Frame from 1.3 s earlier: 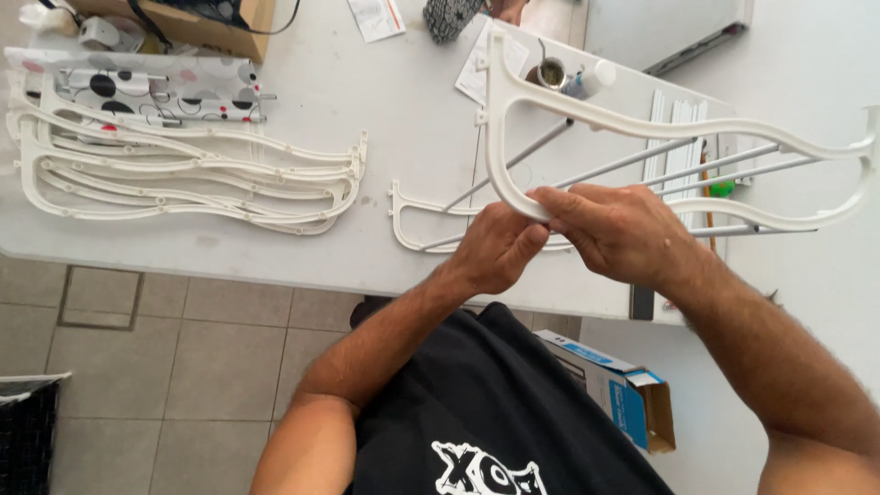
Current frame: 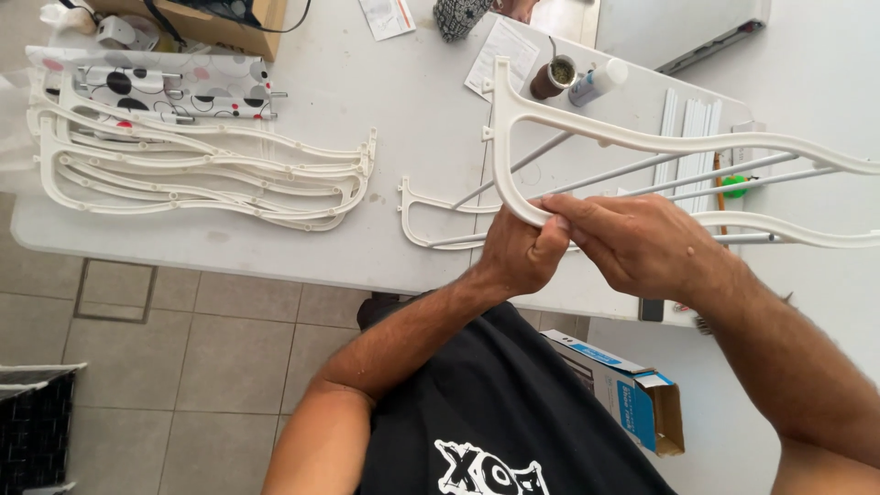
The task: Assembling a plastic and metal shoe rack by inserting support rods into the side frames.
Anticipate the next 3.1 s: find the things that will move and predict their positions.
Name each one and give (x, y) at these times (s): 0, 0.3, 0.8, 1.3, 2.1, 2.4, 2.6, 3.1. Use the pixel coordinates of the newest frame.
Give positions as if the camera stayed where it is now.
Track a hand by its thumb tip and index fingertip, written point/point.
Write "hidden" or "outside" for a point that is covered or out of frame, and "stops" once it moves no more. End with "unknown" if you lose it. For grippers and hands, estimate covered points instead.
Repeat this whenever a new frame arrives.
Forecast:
left hand: (563, 216)/(556, 238) (583, 217)/(561, 248) (585, 214)/(551, 245) (573, 141)/(590, 120) (602, 134)/(596, 153) (609, 135)/(604, 153) (610, 131)/(618, 139) (589, 271)/(603, 260)
right hand: (576, 229)/(543, 198) (589, 234)/(574, 178) (592, 245)/(587, 176) (626, 141)/(625, 117) (613, 138)/(630, 122) (611, 137)/(622, 126) (617, 150)/(609, 106) (713, 159)/(706, 125)

